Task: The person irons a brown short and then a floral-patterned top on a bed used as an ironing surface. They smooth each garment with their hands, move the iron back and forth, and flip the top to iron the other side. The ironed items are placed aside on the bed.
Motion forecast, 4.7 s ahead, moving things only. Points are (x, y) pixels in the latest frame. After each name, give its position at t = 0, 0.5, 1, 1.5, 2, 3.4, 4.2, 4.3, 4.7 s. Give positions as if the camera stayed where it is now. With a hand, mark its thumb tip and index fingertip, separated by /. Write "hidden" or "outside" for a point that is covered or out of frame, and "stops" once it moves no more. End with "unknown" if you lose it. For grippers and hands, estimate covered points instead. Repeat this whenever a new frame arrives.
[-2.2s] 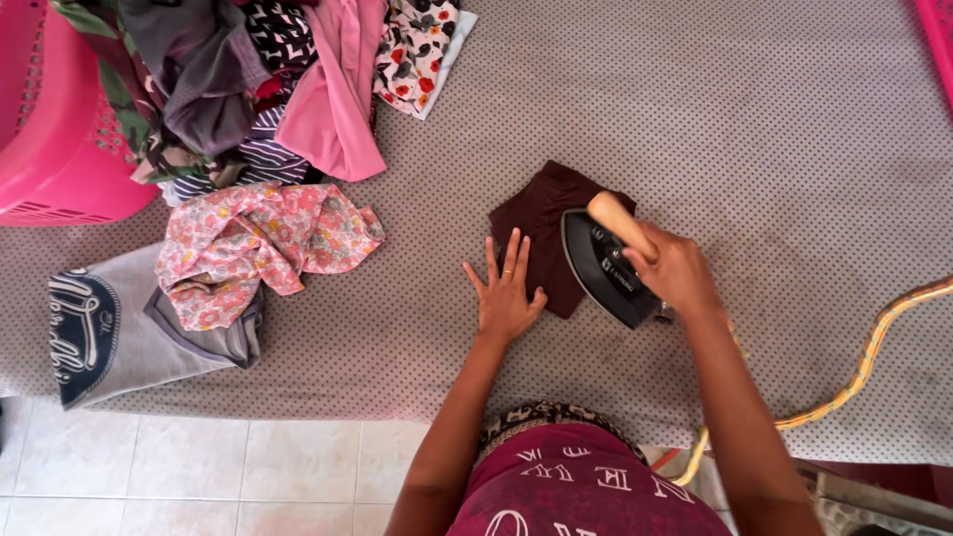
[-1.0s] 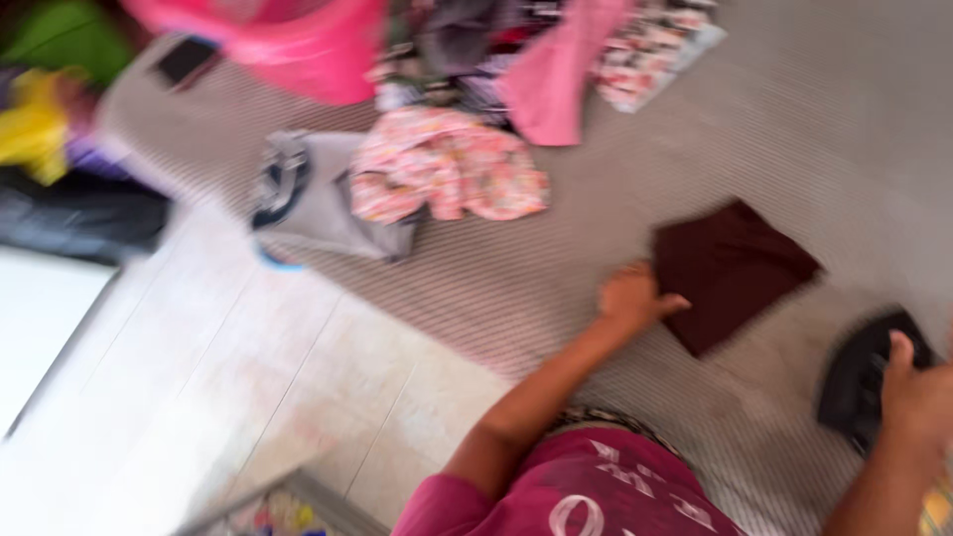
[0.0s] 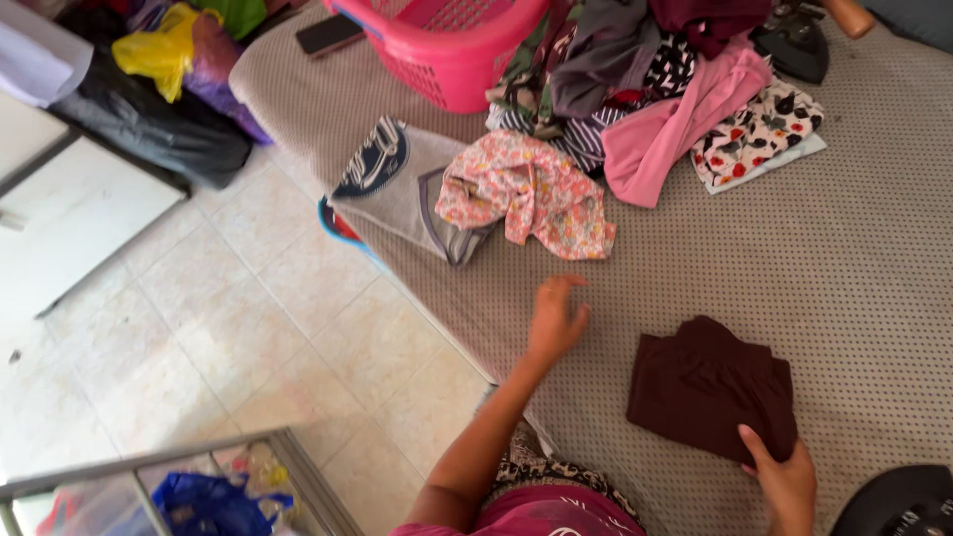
black iron with wooden handle: (902, 506) (902, 506) (902, 506) (902, 506) (902, 506) (902, 506) outside outside outside
folded brown shorts: (712, 390) (727, 397) (564, 256) (428, 139) (421, 147) (456, 176) stops
pink floral top: (524, 191) (552, 217) (572, 198) (572, 198) (572, 198) (614, 292) (789, 412) (792, 406) (803, 445)
left hand: (584, 310)/(580, 285) (616, 271)/(626, 241) (437, 158)/(432, 147) (389, 131)/(413, 154) (397, 154)/(380, 135) (589, 296)/(593, 244) (716, 438)/(745, 409) (712, 419)/(730, 399) (686, 395)/(699, 368)

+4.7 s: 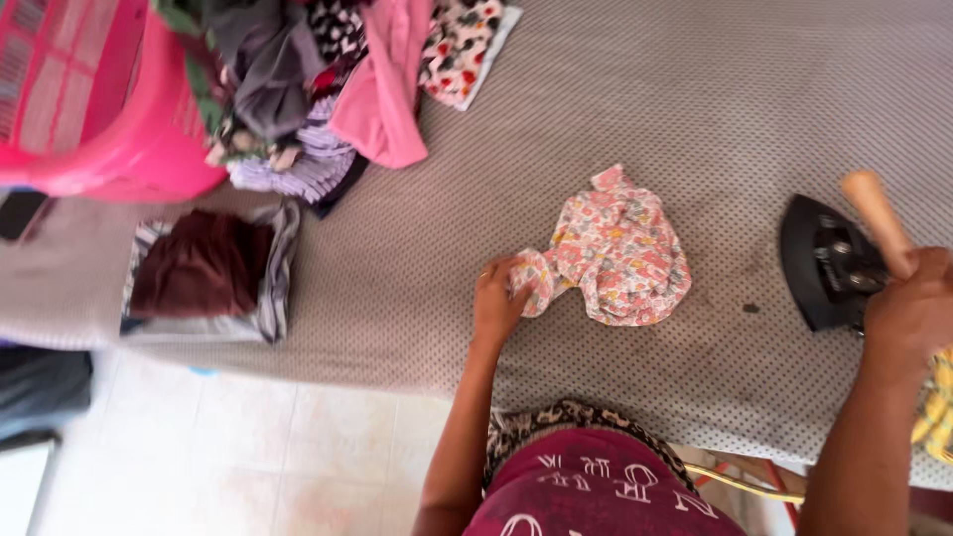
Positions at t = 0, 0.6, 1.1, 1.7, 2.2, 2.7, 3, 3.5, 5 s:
black iron with wooden handle: (841, 259) (849, 268) (849, 268) (849, 268) (849, 268) (849, 268) (849, 268) (849, 268) (748, 287)
pink floral top: (615, 256) (561, 274) (550, 276) (550, 279) (527, 266) outside (634, 77) (621, 179) (609, 206)
left hand: (529, 288)/(520, 260) (435, 306)/(426, 282) (603, 279)/(601, 238) (540, 241)/(545, 249) (374, 183)/(383, 170) outside (441, 157)/(446, 138) (439, 296)/(452, 285) (574, 277)/(556, 234)
right hand: (879, 274)/(891, 266) (716, 287)/(715, 278) (625, 289)/(635, 264) (580, 301)/(591, 291) (640, 296)/(641, 274) (861, 48)/(880, 20) (797, 195)/(791, 180) (759, 337)/(746, 317) (762, 312)/(778, 294)

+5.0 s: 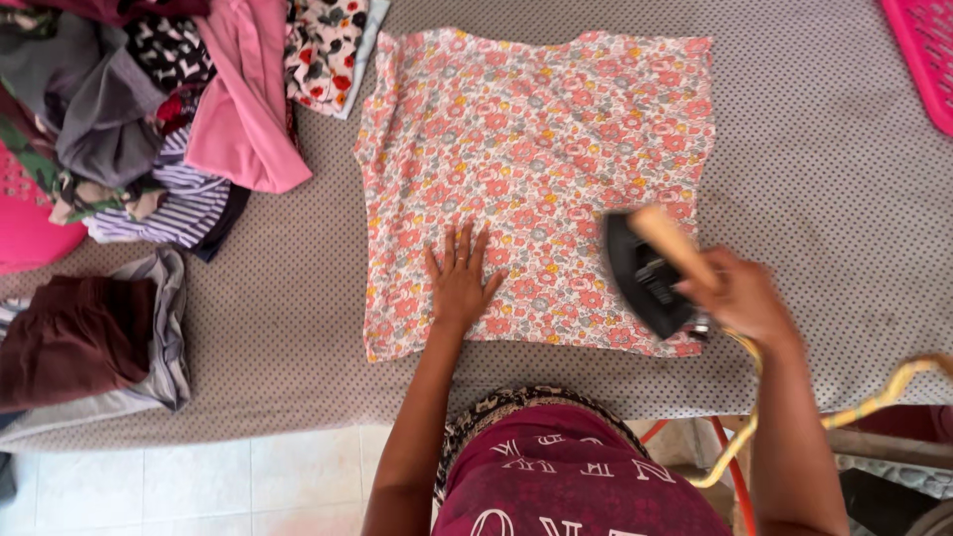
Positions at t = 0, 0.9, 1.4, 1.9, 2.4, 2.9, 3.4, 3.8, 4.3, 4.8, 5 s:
black iron with wooden handle: (655, 271) (604, 280) (637, 191) (627, 149) (605, 86) (509, 64) (445, 45) (378, 57) (350, 35) (565, 71) (654, 81)
pink floral top: (536, 191) (536, 191) (536, 191) (536, 191) (536, 191) (536, 191) (525, 168) (515, 173) stops
left hand: (504, 270)/(481, 228) (448, 269)/(418, 231) (450, 271)/(421, 231) (425, 242)/(407, 231) (391, 216)/(391, 194) (352, 145)/(353, 125) (333, 23)/(326, 5) (340, 106)/(339, 74) (324, 114)/(326, 77) (326, 120)/(331, 86) (330, 130)/(336, 88)
right hand: (681, 287)/(695, 268) (634, 286)/(631, 263) (663, 182)/(686, 171) (646, 139)/(654, 119) (624, 80)/(639, 59) (529, 58)/(549, 47) (482, 56)/(500, 47) (429, 89)/(431, 66) (396, 57)/(403, 36) (601, 73)/(630, 57) (696, 73)/(730, 67)

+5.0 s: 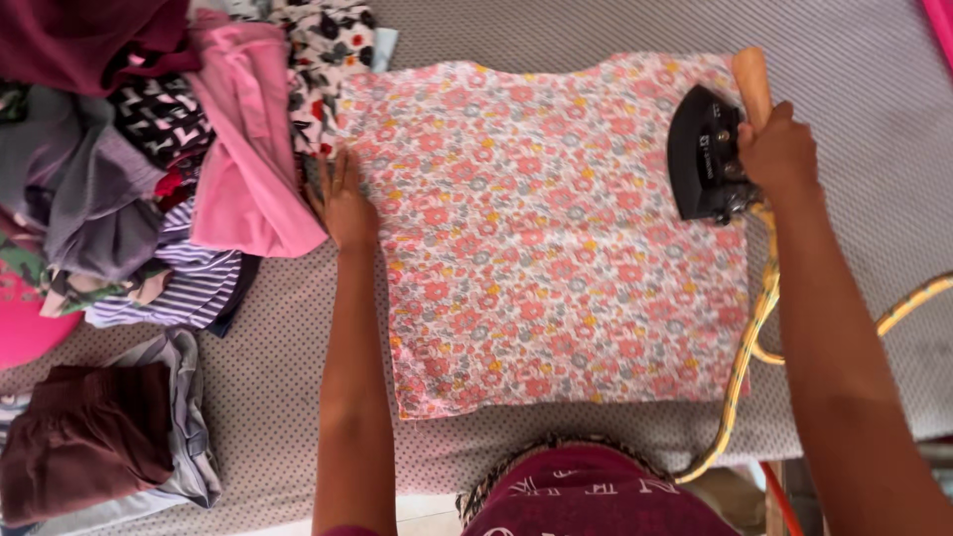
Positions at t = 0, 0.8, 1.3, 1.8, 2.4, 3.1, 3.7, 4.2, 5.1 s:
black iron with wooden handle: (712, 149) (653, 342) (665, 291) (651, 305) (588, 344) (583, 237) (512, 260) (453, 271) (602, 359)
left hand: (349, 197)/(352, 152) (545, 335)/(516, 289) (542, 337)/(513, 291) (538, 332)/(510, 287) (504, 328)/(483, 291) (450, 331)/(419, 297) (447, 332)/(414, 299) (386, 333)/(354, 312) (393, 328)/(378, 297)
right hand: (743, 125)/(779, 118) (685, 352)/(680, 328) (692, 290)/(695, 259) (672, 293)/(694, 275) (592, 343)/(580, 300) (588, 219)/(601, 182) (522, 239)/(534, 205) (449, 259)/(435, 220) (619, 348)/(631, 310)

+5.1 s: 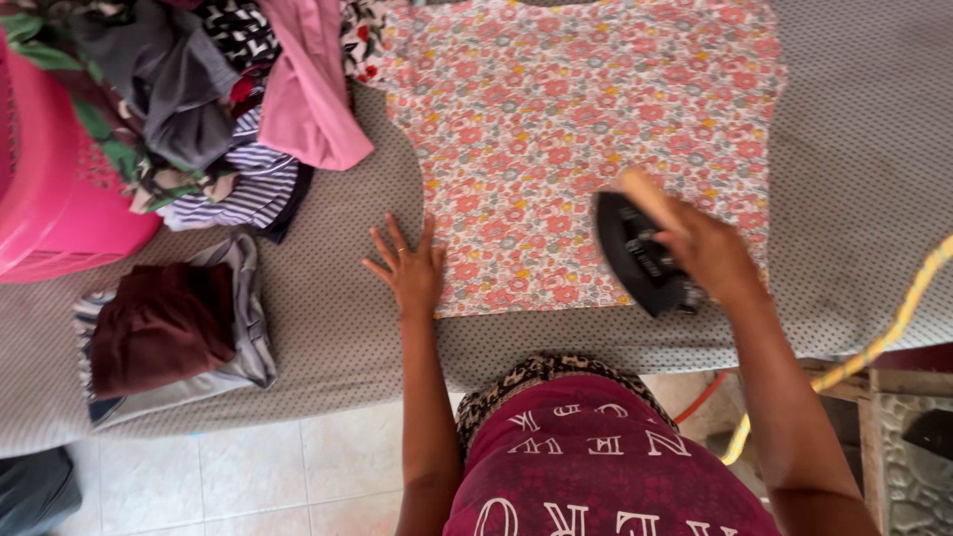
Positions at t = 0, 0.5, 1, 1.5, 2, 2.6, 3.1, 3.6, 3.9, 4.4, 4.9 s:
black iron with wooden handle: (645, 249) (724, 245) (727, 160) (704, 137) (760, 42) (724, 26) (663, 52) (640, 128) (678, 167) (780, 117) (713, 267)
left hand: (443, 247)/(429, 218) (527, 202)/(496, 168) (552, 211)/(513, 177) (555, 211)/(516, 176) (560, 208)/(521, 174) (560, 206)/(523, 172) (563, 203)/(522, 169) (562, 203)/(522, 168) (559, 205)/(521, 171) (554, 214)/(516, 178) (552, 215)/(513, 179)
right hand: (661, 235)/(672, 198) (742, 229)/(760, 194) (759, 134)/(781, 107) (731, 119)/(741, 93) (788, 9)/outside (731, 0)/outside (673, 23)/outside (654, 110)/(637, 86) (694, 160)/(688, 122) (802, 93)/(828, 54) (727, 273)/(708, 233)

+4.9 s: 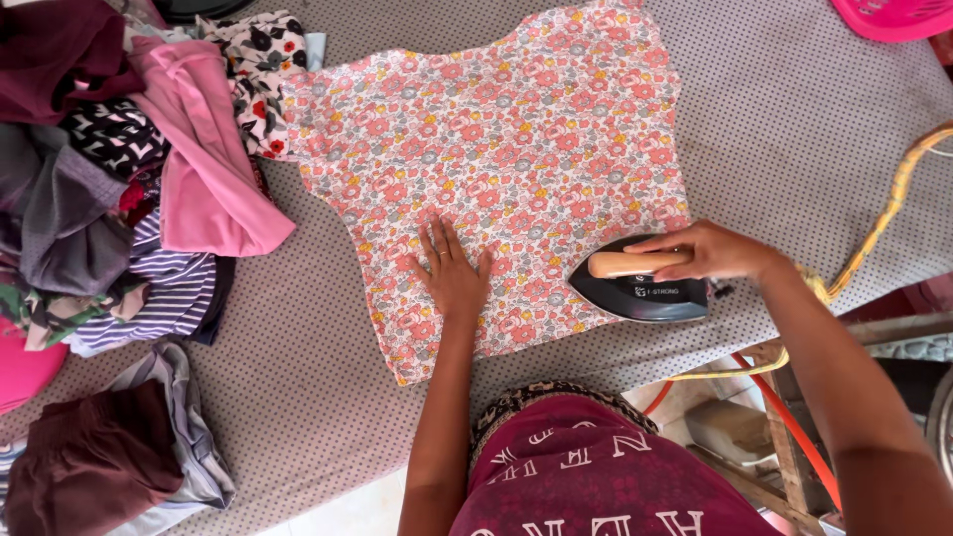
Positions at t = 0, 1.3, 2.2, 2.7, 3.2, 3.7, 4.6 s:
black iron with wooden handle: (643, 278) (524, 239) (467, 326) (674, 255) (635, 221) (653, 127) (644, 64)
left hand: (487, 250)/(442, 222) (416, 297)/(397, 270) (399, 319)/(372, 295) (395, 313)/(393, 277) (480, 225)/(446, 195) stops
right hand: (656, 283)/(633, 247) (523, 221)/(528, 195) (461, 325)/(454, 302) (692, 229)/(717, 227) (648, 199)/(660, 166) (663, 100)/(678, 70) (660, 24)/(678, 6)

